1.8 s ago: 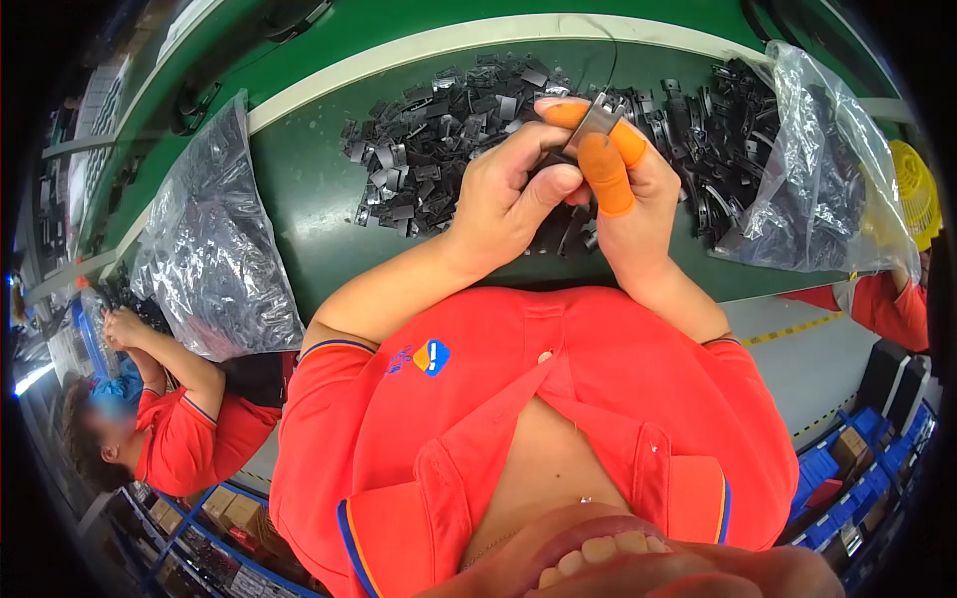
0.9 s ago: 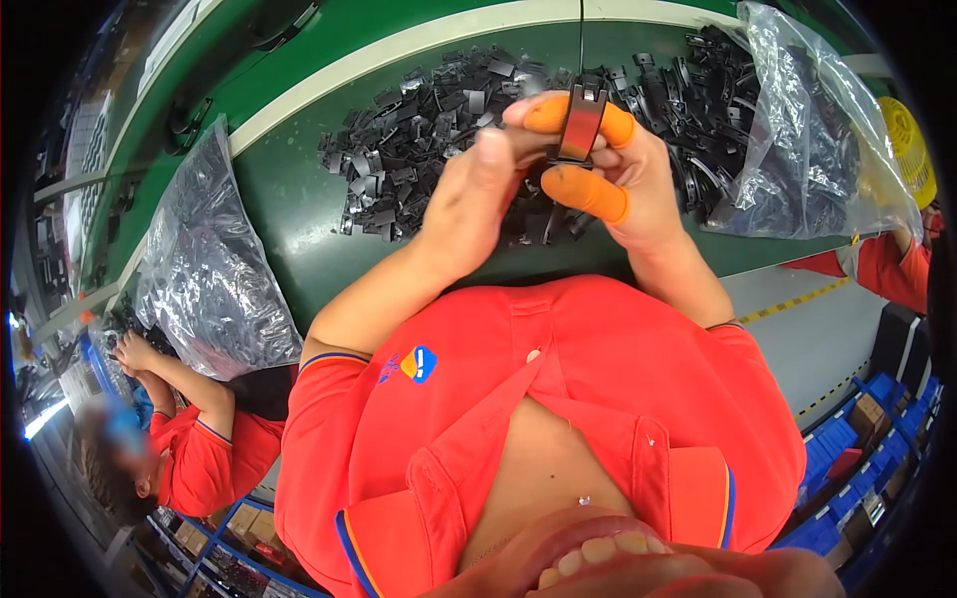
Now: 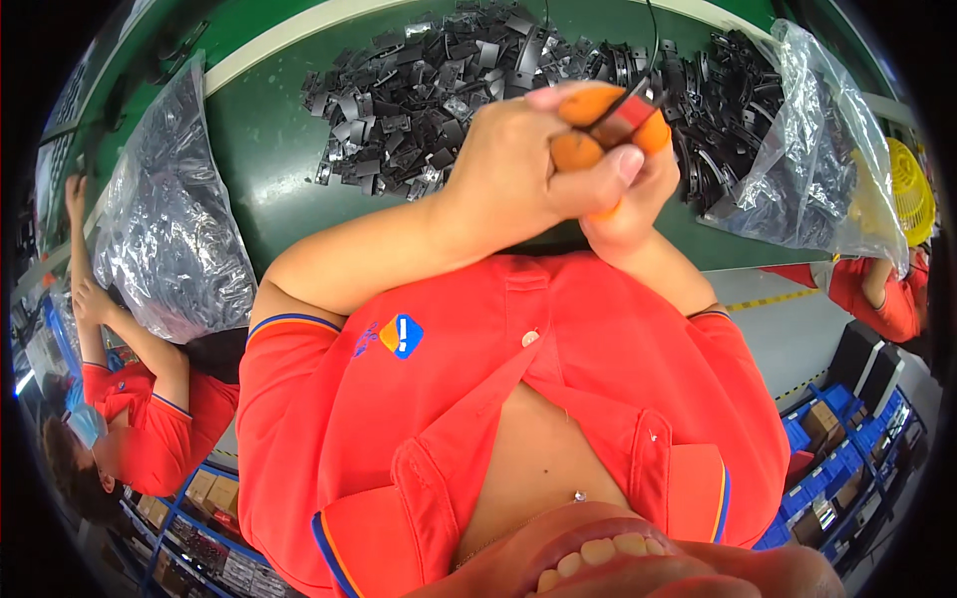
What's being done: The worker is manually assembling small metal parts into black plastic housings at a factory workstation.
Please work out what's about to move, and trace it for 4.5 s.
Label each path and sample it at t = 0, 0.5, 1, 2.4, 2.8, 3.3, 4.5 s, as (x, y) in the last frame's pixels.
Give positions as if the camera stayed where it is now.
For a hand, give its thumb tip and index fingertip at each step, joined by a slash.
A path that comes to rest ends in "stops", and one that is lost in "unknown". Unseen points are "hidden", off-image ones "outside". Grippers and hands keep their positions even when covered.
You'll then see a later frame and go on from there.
black headband with metal slider: (601, 138) (608, 107) (577, 119) hidden hidden hidden hidden
black headband with metal slider: hidden hidden hidden (328, 46) (520, 98) (523, 139) (538, 137)
curved black plastic housing: hidden hidden hidden (658, 63) (734, 71) (584, 63) (591, 82)
left hand: (636, 164)/(612, 142) (591, 129)/(604, 129) (584, 145)/(599, 126) outside (490, 35)/(536, 27) (508, 34)/(546, 41) (534, 62)/(549, 74)
right hand: (564, 140)/(559, 97) (643, 86)/(587, 59) (629, 104)/(600, 53) (661, 66)/(663, 56) (754, 82)/(729, 42) (625, 75)/(614, 37) (648, 59)/(620, 45)

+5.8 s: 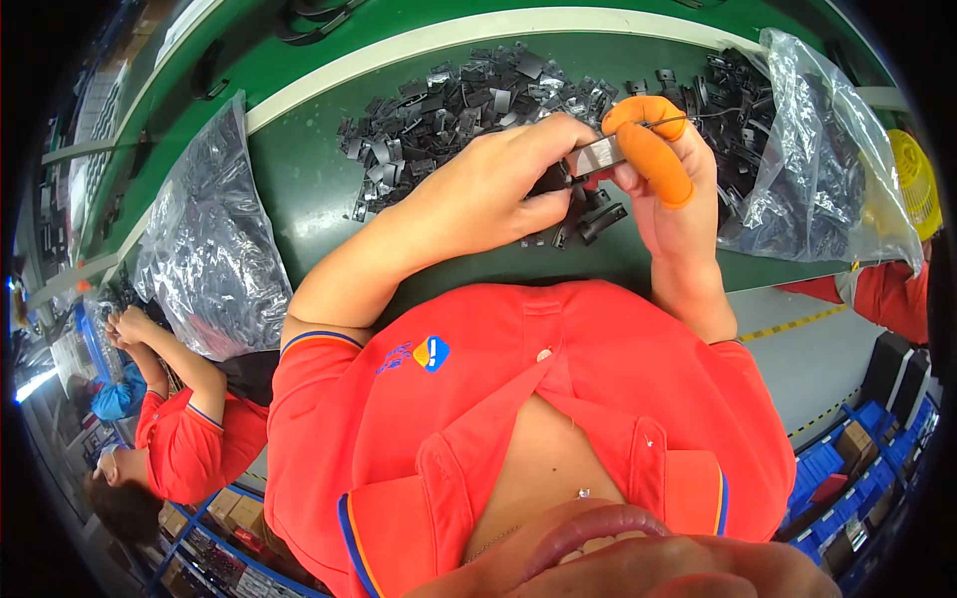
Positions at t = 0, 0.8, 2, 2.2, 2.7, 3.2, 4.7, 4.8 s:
black headband with metal slider: (556, 179) (472, 134) (519, 103) (534, 105) (554, 118) (555, 132) (569, 167) (568, 173)
small black plastic cover: hidden hidden (617, 60) (579, 101) hidden hidden hidden hidden
left hand: (567, 195)/(585, 149) (407, 97)/(474, 58) (516, 99)/(527, 58) (535, 113)/(537, 68) (547, 139)/(545, 88) (562, 163)/(567, 123) (577, 181)/(578, 141) (577, 190)/(578, 146)
right hand: (628, 129)/(614, 115) (670, 62)/(637, 54) (630, 60)/(616, 45) (604, 101)/(598, 77) (574, 115)/(569, 78) (561, 135)/(545, 100) (607, 123)/(581, 109) (606, 127)/(581, 114)

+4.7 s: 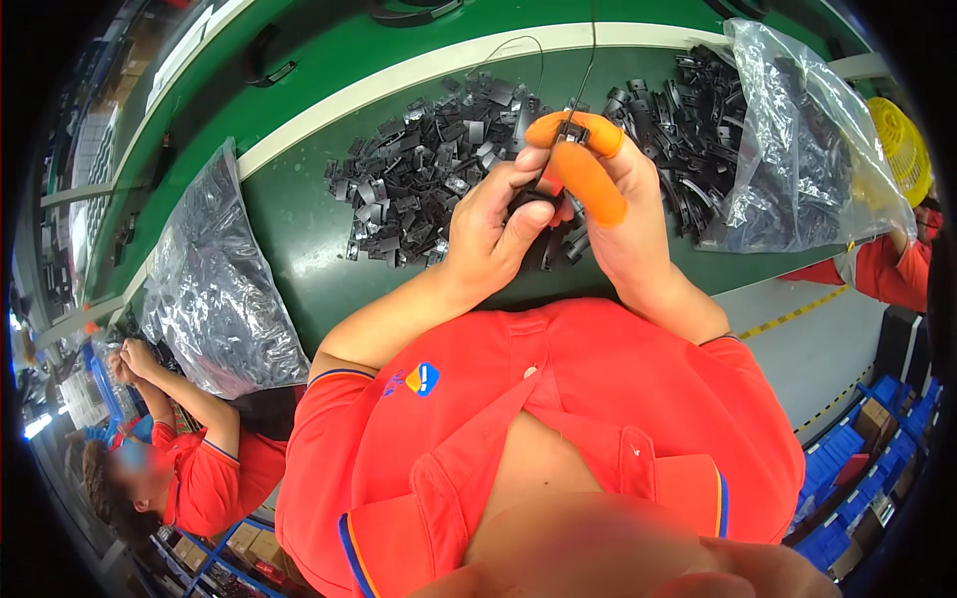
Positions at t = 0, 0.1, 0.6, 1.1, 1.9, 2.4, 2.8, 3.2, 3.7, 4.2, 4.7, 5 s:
black headband with metal slider: (538, 194) (538, 200) (550, 207) (542, 204) (553, 215) (545, 208) (559, 203) (551, 188) (555, 229) (560, 210) (402, 58) (385, 4)
left hand: (548, 207)/(548, 166) (549, 216)/(548, 171) (557, 216)/(562, 174) (553, 213)/(562, 180) (555, 225)/(556, 179) (547, 218)/(551, 182) (566, 207)/(567, 173) (534, 181)/(557, 169) (587, 274)/(570, 206) (588, 237)/(579, 210) (412, 89)/(405, 51) (381, 31)/(381, 3)
right hand: (568, 148)/(544, 137) (568, 152)/(545, 141) (583, 158)/(561, 145) (581, 153)/(548, 138) (569, 183)/(554, 147) (579, 165)/(548, 137) (584, 159)/(560, 144) (528, 211)/(522, 148) (532, 249)/(529, 208) (534, 229)/(525, 202) (608, 132)/(622, 112) (632, 139)/(643, 129)

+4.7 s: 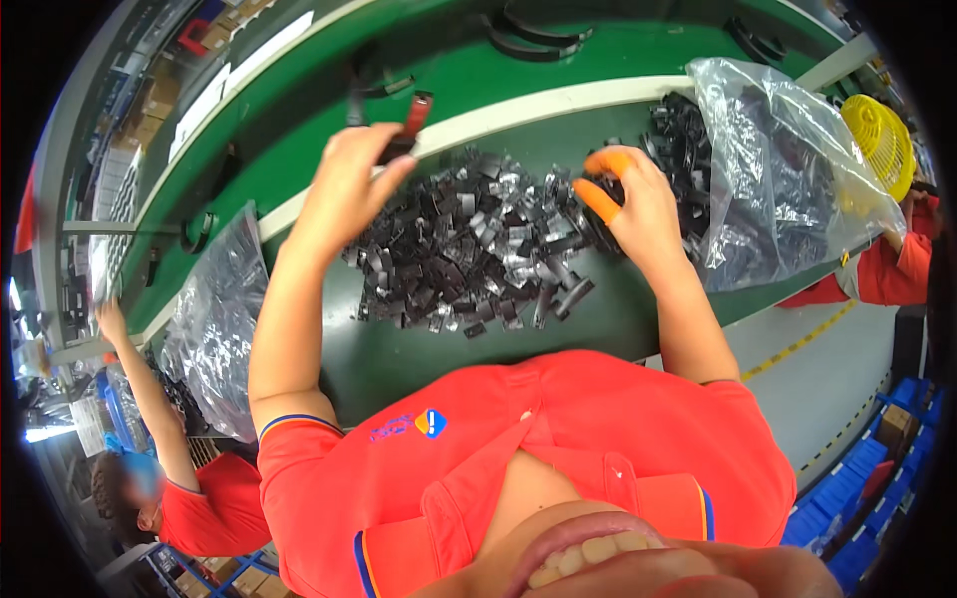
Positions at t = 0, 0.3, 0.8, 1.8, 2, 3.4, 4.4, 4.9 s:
black headband with metal slider: (392, 147) (380, 85) (385, 98) (385, 98) (385, 98) hidden hidden hidden
black headband with metal slider: (538, 33) (538, 33) (570, 12) (426, 241) (458, 247) (493, 289) (486, 257) (494, 273)
curved black plastic housing: hidden hidden (618, 170) (530, 205) (515, 213) (530, 228) hidden hidden
left hand: (408, 165)/(400, 130) (381, 105)/(379, 79) (563, 19)/(555, 12) (405, 201)/(464, 180) (432, 207)/(480, 189) (475, 221)/(504, 217) (503, 256)/(507, 252) (509, 282)/(518, 244)
right hand: (584, 192)/(595, 171) (611, 194)/(620, 184) (626, 180)/(626, 160) (553, 196)/(532, 168) (541, 208)/(525, 184) (573, 188)/(553, 176) (548, 234)/(520, 218) (547, 225)/(534, 218)

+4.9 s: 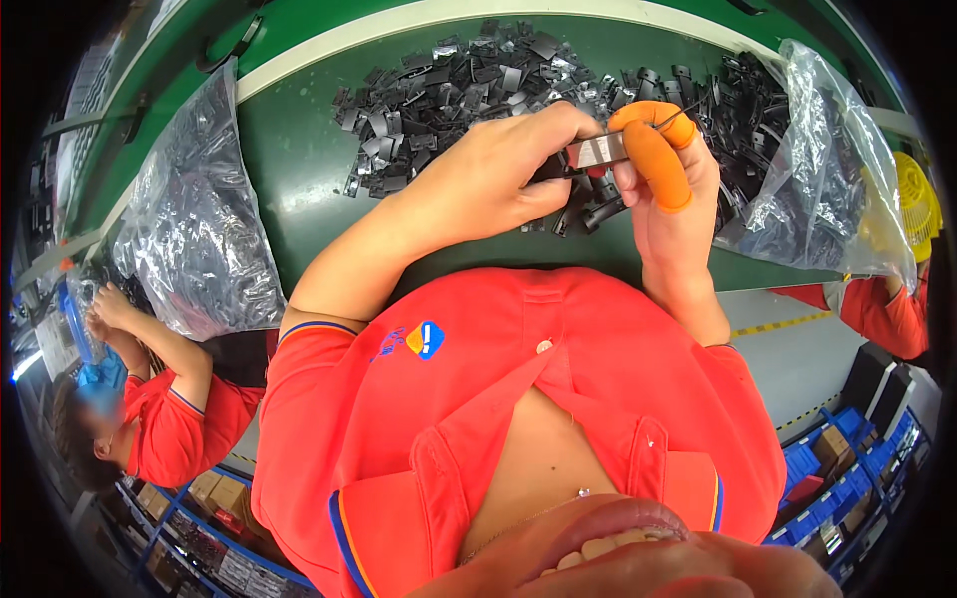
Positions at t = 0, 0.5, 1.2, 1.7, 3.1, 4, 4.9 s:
black headband with metal slider: (553, 164) (555, 187) (435, 72) (548, 99) (592, 124) (623, 128) (614, 173)
left hand: (562, 179)/(588, 138) (565, 169)/(599, 162) (328, 20)/outside (544, 96)/(558, 52) (592, 162)/(593, 111) (620, 155)/(624, 117) (645, 212)/(634, 152)
right hand: (635, 128)/(617, 115) (638, 109)/(613, 96) (604, 114)/(598, 93) (661, 97)/(635, 54) (596, 118)/(577, 80) (630, 125)/(601, 86) (589, 186)/(602, 136)

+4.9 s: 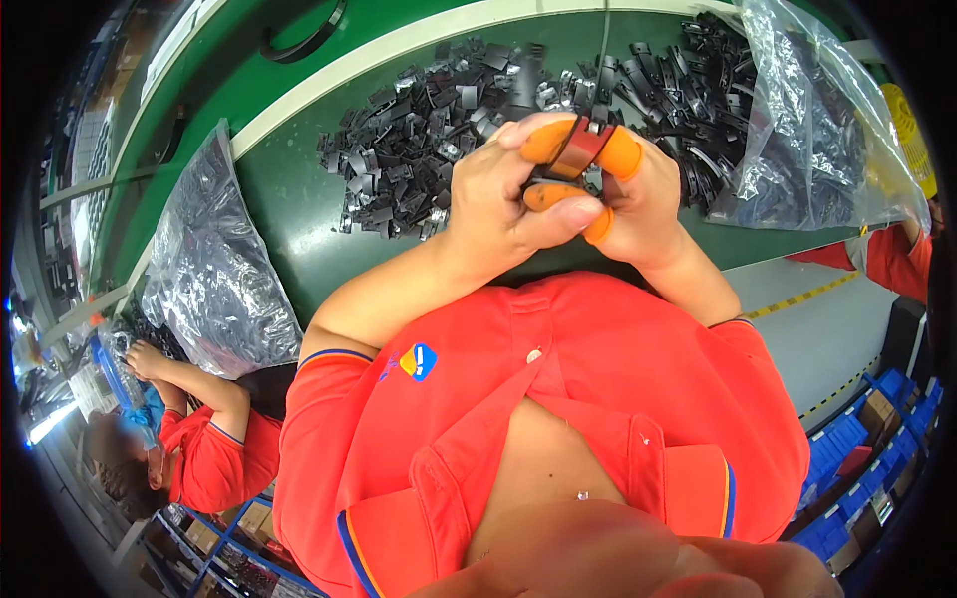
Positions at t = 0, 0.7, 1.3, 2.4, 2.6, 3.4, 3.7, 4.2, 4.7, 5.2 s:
black headband with metal slider: (561, 172) (581, 159) (598, 120) hidden hidden hidden hidden hidden hidden hidden
black headband with metal slider: hidden hidden hidden hidden outside (284, 213) (424, 211) (471, 177) (483, 207) (491, 203)
curved black plastic housing: hidden hidden hidden hidden hidden hidden (740, 135) (552, 123) (528, 106) (545, 114)
left hand: (597, 205)/(585, 146) (611, 190)/(599, 154) (584, 140)/(592, 132) outside outside (193, 145)/(226, 60) (378, 91)/(430, 56) (425, 112)/(470, 94) (443, 107)/(499, 87) (458, 106)/(510, 105)
right hand: (536, 190)/(539, 139) (559, 170)/(554, 137) (629, 104)/(583, 81) (615, 94)/(614, 79) (620, 90)/(627, 76) (914, 403)/(921, 383) (814, 170)/(780, 118) (600, 117)/(576, 79) (559, 101)/(549, 64) (641, 85)/(520, 108)

